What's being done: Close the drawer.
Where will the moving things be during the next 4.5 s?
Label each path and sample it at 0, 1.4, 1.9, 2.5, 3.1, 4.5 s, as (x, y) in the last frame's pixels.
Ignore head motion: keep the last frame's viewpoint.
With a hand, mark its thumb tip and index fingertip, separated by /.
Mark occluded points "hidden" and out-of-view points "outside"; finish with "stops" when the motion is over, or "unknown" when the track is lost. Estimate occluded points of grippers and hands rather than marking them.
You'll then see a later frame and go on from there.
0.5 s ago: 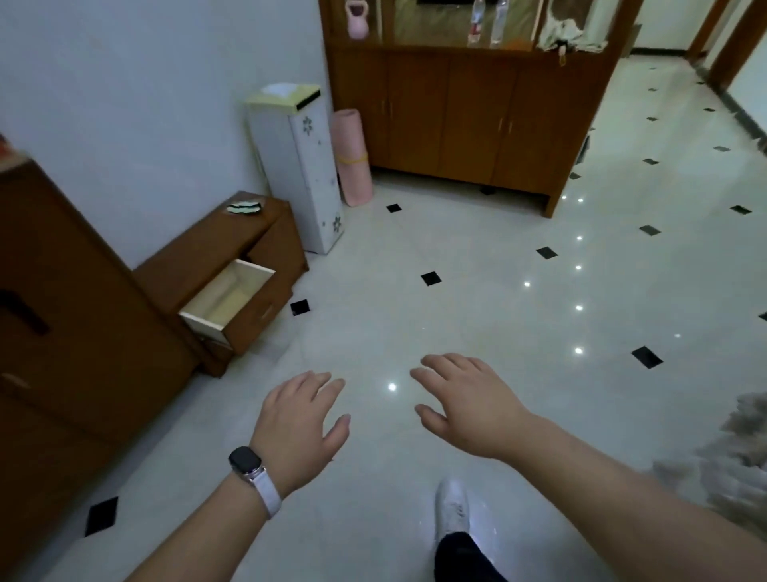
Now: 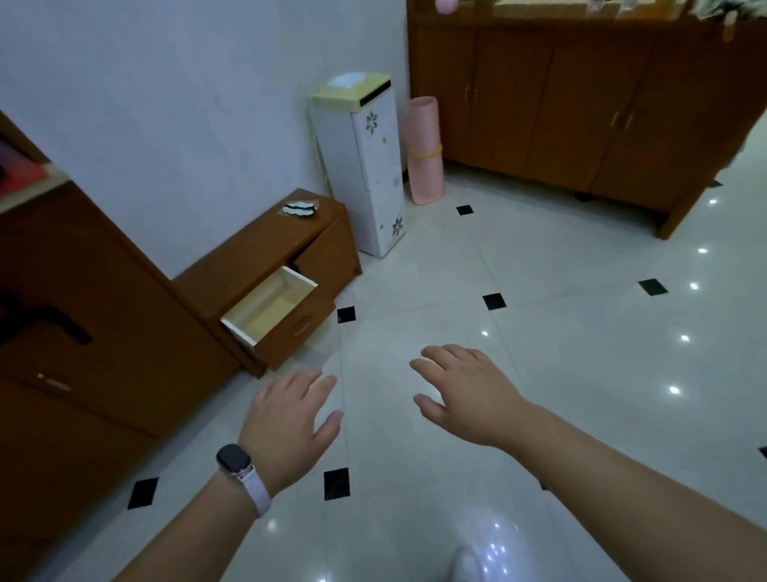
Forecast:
wooden drawer with white sides: (277, 314) (277, 314) (277, 314) (277, 314) (277, 309) (262, 308)
left hand: (336, 412)/(329, 389) (216, 291)/(216, 292) (260, 323)/(258, 322) (274, 340)/(269, 330) (268, 334)/(263, 329) (244, 317)/(229, 301)
right hand: (422, 398)/(422, 373) (250, 268)/(260, 266) (286, 305)/(285, 297) (294, 316)/(292, 307) (290, 314)/(288, 304) (264, 299)/(255, 279)

